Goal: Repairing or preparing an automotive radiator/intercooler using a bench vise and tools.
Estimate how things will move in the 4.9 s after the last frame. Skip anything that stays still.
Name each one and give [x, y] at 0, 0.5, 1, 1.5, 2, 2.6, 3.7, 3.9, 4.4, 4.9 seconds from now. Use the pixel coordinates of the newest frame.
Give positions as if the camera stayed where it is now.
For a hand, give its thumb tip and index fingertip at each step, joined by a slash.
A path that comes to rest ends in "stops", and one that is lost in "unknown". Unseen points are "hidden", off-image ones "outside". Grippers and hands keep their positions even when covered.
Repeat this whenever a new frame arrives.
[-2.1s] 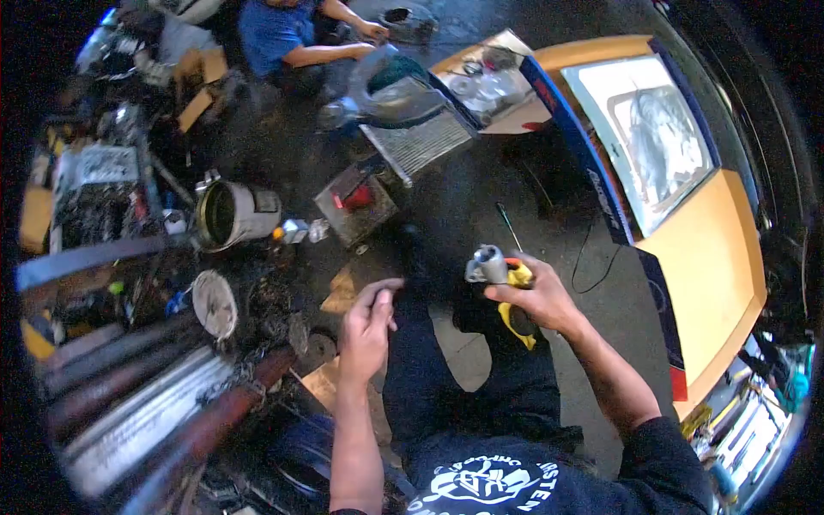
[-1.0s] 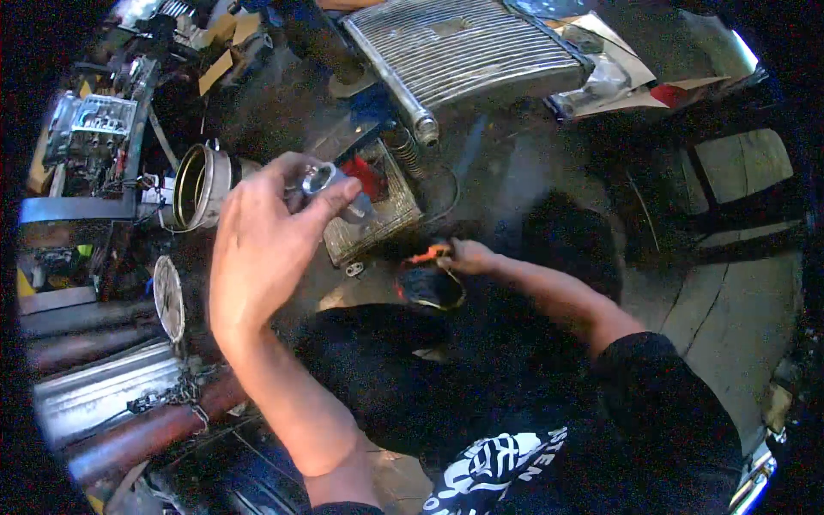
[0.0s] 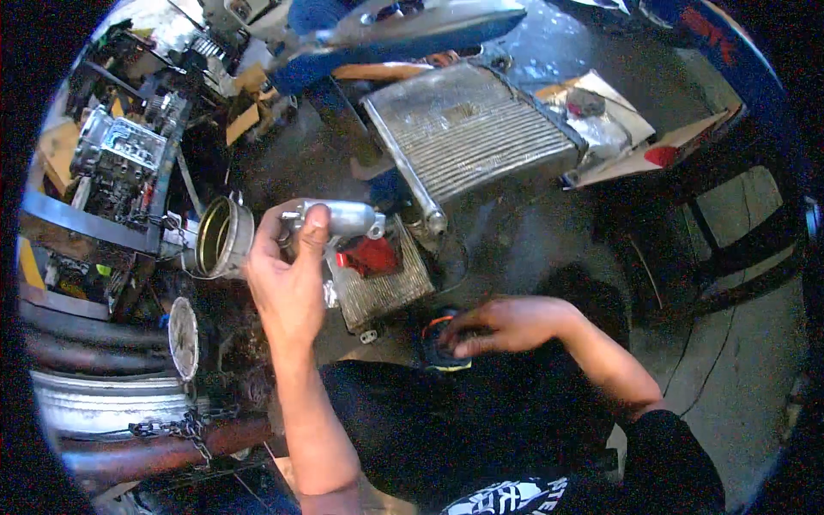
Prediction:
silver metal cylindrical tensioner: [337, 219] [409, 121] [408, 114] [412, 110] [407, 113] [404, 105] [403, 114] [422, 114] [431, 111] [443, 101]
left hand: [319, 208]/[306, 212] [424, 106]/[389, 102] [364, 73]/[375, 69] [376, 60]/[383, 51] [390, 61]/[395, 62] [388, 62]/[391, 67] [388, 79]/[393, 78] [407, 81]/[410, 83] [418, 76]/[420, 75] [419, 74]/[421, 67]
right hand: [460, 345]/[448, 327] [410, 146]/[428, 108] [404, 142]/[434, 99] [403, 135]/[434, 99] [394, 137]/[427, 98] [394, 120]/[423, 100] [400, 131]/[420, 93] [414, 129]/[433, 92] [436, 73]/[451, 66] [455, 74]/[437, 60]

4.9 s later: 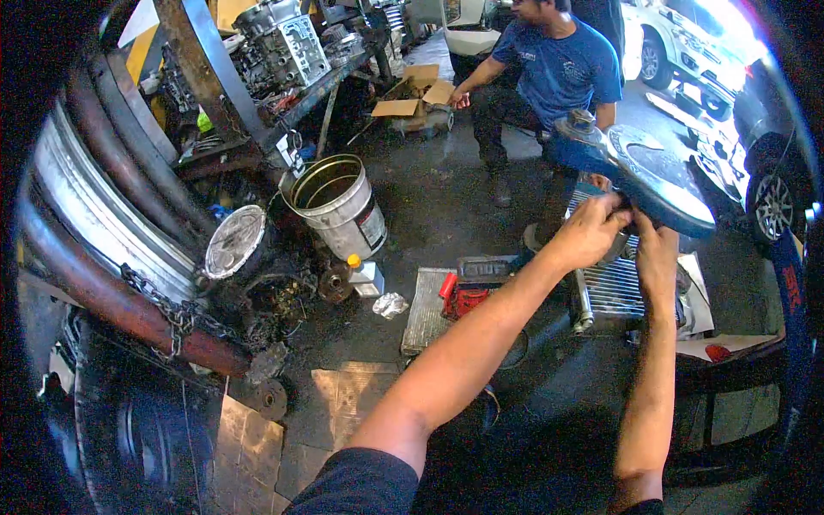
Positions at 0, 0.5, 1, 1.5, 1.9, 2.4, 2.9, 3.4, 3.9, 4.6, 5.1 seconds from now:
silver metal cylindrical tensioner: [623, 239] [628, 235] [633, 231] [615, 262] [507, 263] [445, 273] [431, 266] [475, 277] [468, 274] [477, 280] hidden
round black rag with yellow and orange trim: [487, 407] [487, 407] [487, 407] [487, 407] [464, 408] [495, 397] [563, 365] [517, 425] [515, 420] [515, 413] [511, 389]
left hand: [628, 214]/[626, 206] [633, 222]/[629, 212] [643, 254]/[622, 215] [617, 271]/[618, 234] [509, 278]/[505, 248] [458, 285]/[442, 259] [452, 269]/[457, 248] [475, 288]/[460, 266] [484, 289]/[467, 263] [489, 290]/[475, 266] [526, 278]/[503, 271]
right hand: [640, 225]/[634, 206] [643, 230]/[638, 215] [695, 370]/[702, 355] [502, 413]/[506, 401] [472, 405]/[477, 400] [496, 401]/[488, 394] [576, 372]/[568, 368] [525, 418]/[519, 413] [523, 410]/[526, 409] [523, 415]/[526, 403] [507, 402]/[506, 394]

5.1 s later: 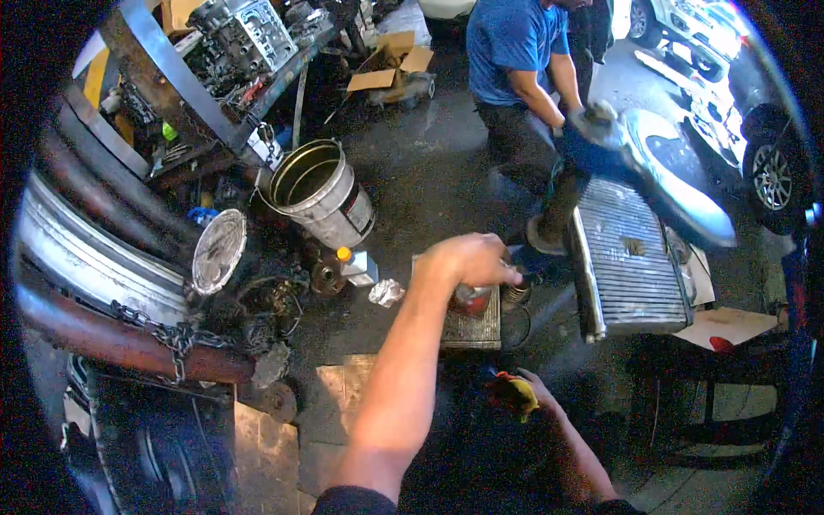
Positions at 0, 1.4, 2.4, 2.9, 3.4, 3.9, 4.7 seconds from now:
round black rag with yellow and orange trim: [511, 394] [142, 245] [319, 3] outside outside outside outside
left hand: [520, 280]/[494, 269] [180, 381]/[192, 384] [211, 267]/[212, 268] [281, 104]/[287, 119] [317, 122]/[322, 135] [368, 11]/[374, 23] [414, 2]/[418, 7]
right hand: [507, 388]/[505, 379] [155, 233]/[181, 222] [315, 9]/[313, 21] outside outside outside/[398, 5] [422, 4]/[419, 12]

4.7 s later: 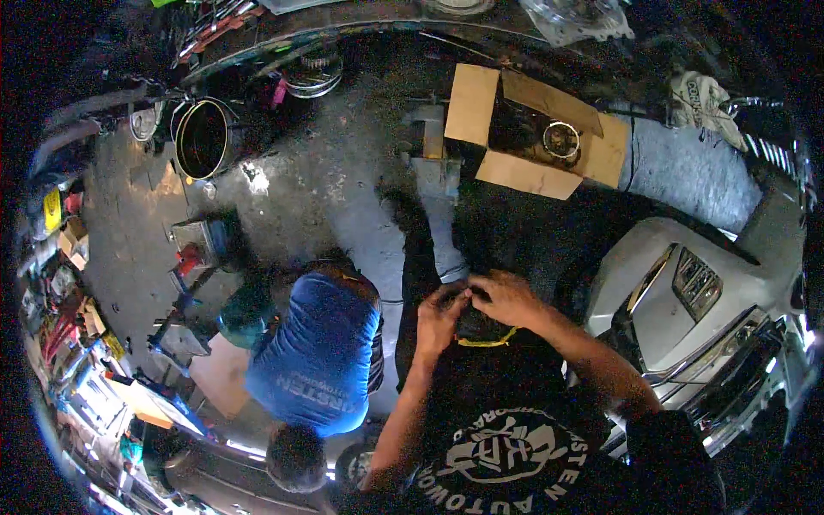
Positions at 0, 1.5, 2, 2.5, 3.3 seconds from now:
round black rag with yellow and orange trim: [484, 323] [356, 181] [358, 216] [358, 234] [364, 248]
grey-blue bench vise: [433, 152] [433, 152] [436, 155] [431, 161] [423, 172]
left hand: [469, 293]/[466, 289] [358, 199]/[354, 198] [367, 230]/[364, 231] [369, 246]/[366, 248] [375, 255]/[370, 257]
right hand: [472, 300]/[472, 281] [395, 144]/[401, 141] [405, 103]/[412, 94] [389, 102]/[399, 88] [358, 136]/[356, 115]

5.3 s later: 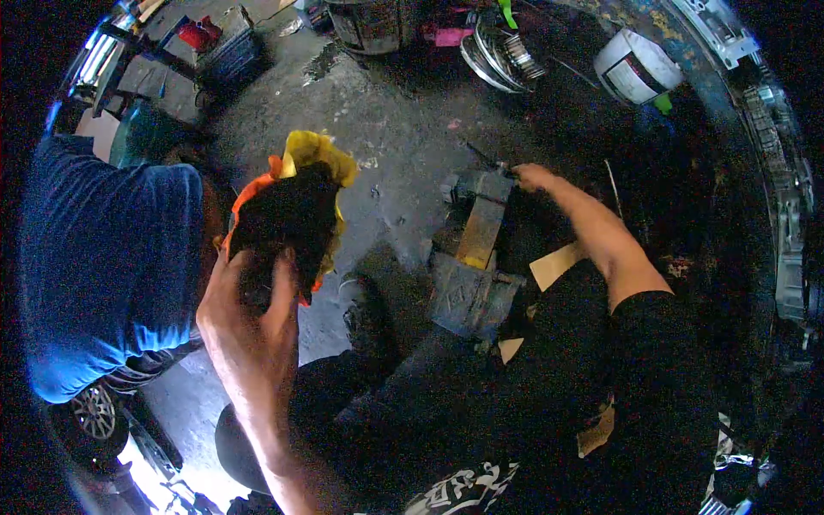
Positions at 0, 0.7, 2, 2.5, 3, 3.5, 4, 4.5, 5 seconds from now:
silver metal cylindrical tensioner: hidden hidden hidden [343, 324] [328, 310] [334, 290] [340, 271] [354, 281] [372, 302]
round black rag with yellow and orange trim: [288, 216] [262, 248] [285, 285] [368, 282] [361, 286] [364, 283] stops
grey-blue bench vise: [476, 257] [461, 266] [474, 257] [492, 254] [450, 250] [450, 250] [450, 250] [450, 250] [484, 249]
small metal pin with ring end: hidden hidden hidden hidden hidden hidden [381, 236] [369, 207] [369, 207]
left hand: [279, 257]/[265, 243] [290, 272]/[271, 266] [267, 302]/[258, 292] [345, 297]/[349, 301] [324, 280]/[330, 285] [345, 255]/[353, 256] [334, 267]/[336, 255] [355, 275]/[352, 267] [363, 286]/[364, 275]
right hand: [518, 182]/[513, 170] [533, 187]/[537, 178] [514, 164]/[524, 156] [531, 161]/[544, 154] [440, 205]/[436, 198] [374, 238]/[377, 224] [381, 246]/[387, 248] [374, 238]/[379, 227] [460, 133]/[472, 135]

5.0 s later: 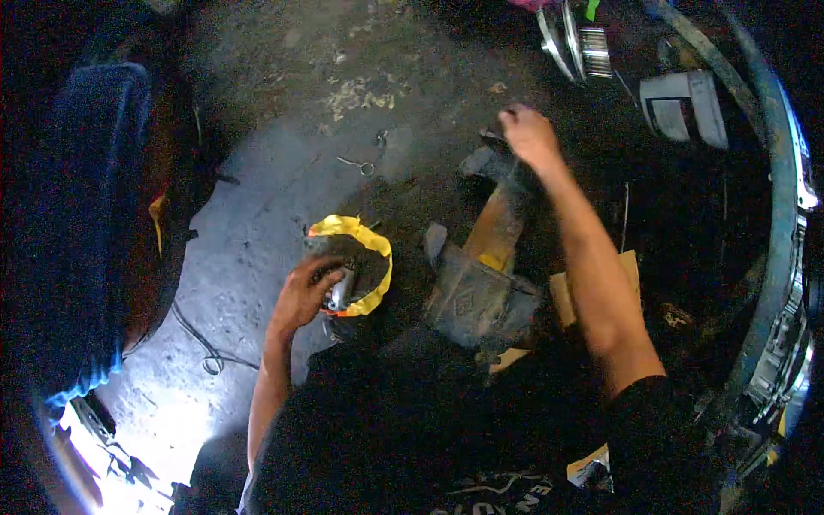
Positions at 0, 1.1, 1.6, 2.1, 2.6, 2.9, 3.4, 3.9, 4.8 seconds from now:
grey-blue bench vise: [489, 255] [485, 256] [490, 260] [486, 262] [486, 272] [486, 271] [501, 282] [557, 223] [517, 157]
left hand: [339, 273]/[340, 257] [382, 236]/[366, 216] [447, 254]/[409, 229] [443, 271]/[413, 220] [442, 263]/[416, 226] [422, 263]/[432, 251] [439, 263]/[410, 248] [458, 172]/[441, 124] [476, 106]/[464, 80]
right hand: [497, 115]/[505, 120] [556, 165]/[567, 170] [492, 134]/[511, 144] [516, 119]/[520, 135] [549, 136]/[545, 159] [525, 164]/[541, 147] [552, 186]/[571, 177] [676, 163]/[674, 177] [603, 184]/[596, 192]

